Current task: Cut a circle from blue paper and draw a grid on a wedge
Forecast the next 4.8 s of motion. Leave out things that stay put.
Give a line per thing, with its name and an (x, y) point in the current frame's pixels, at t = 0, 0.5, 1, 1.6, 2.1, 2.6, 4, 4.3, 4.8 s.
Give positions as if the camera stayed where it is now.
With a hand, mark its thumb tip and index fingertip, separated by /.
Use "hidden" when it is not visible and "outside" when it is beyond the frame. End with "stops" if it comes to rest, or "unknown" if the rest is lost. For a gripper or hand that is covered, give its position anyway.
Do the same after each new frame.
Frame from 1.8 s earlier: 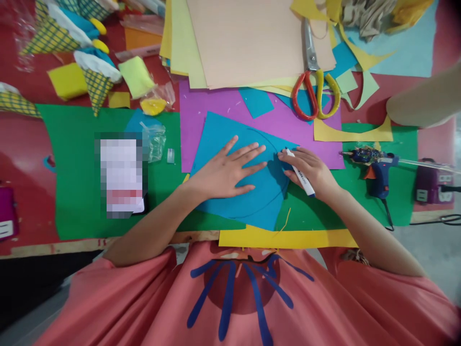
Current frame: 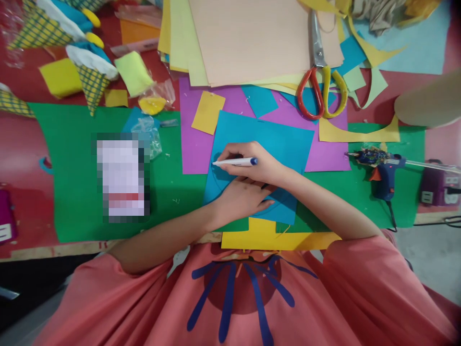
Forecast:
blue paper sheet: (256, 167) (256, 167) (256, 167) (256, 167) (256, 167) (256, 167) (242, 158) stops
white marker pen: (236, 162) (237, 155) (259, 135) (291, 131) (313, 141) (329, 163) (318, 144) (309, 137) (317, 155)
left hand: (270, 199)/(276, 182) (271, 199)/(276, 182) (273, 199)/(283, 177) (273, 200)/(285, 177) (273, 200)/(284, 177) (273, 201)/(284, 177) (261, 174)/(267, 153) stops
right hand: (219, 166)/(221, 167) (221, 158)/(222, 159) (242, 131)/(242, 133) (271, 126)/(274, 131) (291, 138)/(295, 140) (305, 161)/(309, 164) (289, 137)/(292, 142) (283, 132)/(286, 135) (292, 149)/(292, 154)

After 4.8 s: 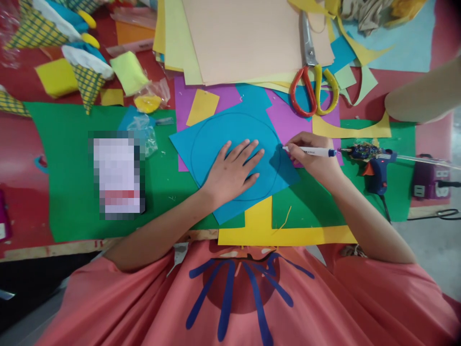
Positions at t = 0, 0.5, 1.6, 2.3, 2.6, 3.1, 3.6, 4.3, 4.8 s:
white marker pen: (310, 151) (308, 185) (318, 154) (298, 130) (301, 137) (306, 176) (289, 206) (289, 181) (281, 156)
left hand: (257, 172)/(263, 151) (257, 172)/(263, 152) (248, 160)/(241, 136) (250, 160)/(249, 134) (250, 159)/(249, 135) (250, 159)/(249, 134) (250, 159)/(249, 134) (126, 109)/(114, 44) (171, 124)/(168, 117)
right hand: (287, 146)/(287, 150) (284, 177)/(283, 180) (293, 145)/(297, 150) (274, 123)/(281, 131) (278, 131)/(285, 136) (284, 167)/(286, 173) (269, 197)/(271, 204) (265, 181)/(259, 174) (266, 148)/(251, 143)

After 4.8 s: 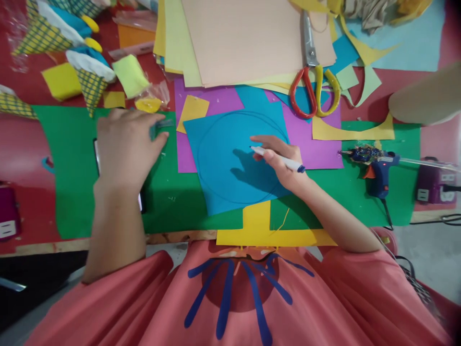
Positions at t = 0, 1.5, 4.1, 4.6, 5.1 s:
white marker pen: (279, 159) (262, 160) (181, 104) stops
clear pen cap: (166, 123) (227, 162) (156, 121) stops
left hand: (171, 126)/(169, 119) (252, 167)/(248, 160) unknown
right hand: (263, 152)/(250, 145) (257, 162)/(259, 158) unknown

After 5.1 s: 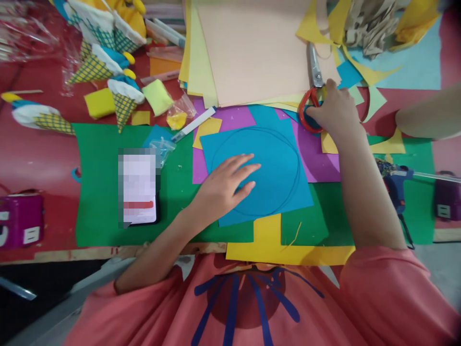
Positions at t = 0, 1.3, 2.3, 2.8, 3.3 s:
blue paper sheet: (255, 173) (255, 173) (234, 174) (249, 162) (261, 101)
scissors with red and yellow handles: (318, 90) (302, 160) (294, 135) (268, 106) (268, 106)
left hand: (254, 182)/(260, 165) (207, 147)/(210, 131) (187, 147)/(176, 150) (191, 134)/(184, 126) (224, 148)/(241, 135)
right hand: (309, 111)/(328, 85) (303, 178)/(302, 157) (305, 150)/(296, 137) (299, 156)/(299, 168) unknown

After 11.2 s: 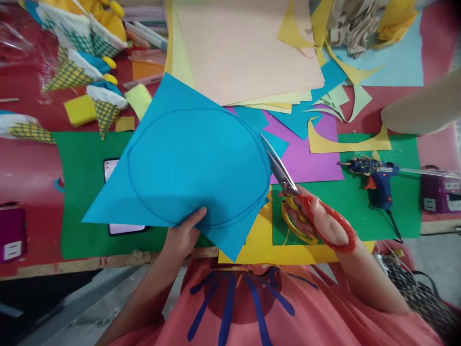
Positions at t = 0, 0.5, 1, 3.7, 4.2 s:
blue paper sheet: (197, 167) (190, 158) (205, 168) (204, 173) hidden
left hand: (198, 220)/(203, 213) (190, 216)/(188, 210) (203, 205)/(189, 189) (190, 205)/(175, 188) unknown
right hand: (309, 197)/(286, 205) (305, 204)/(285, 204) (325, 199)/(296, 217) unknown

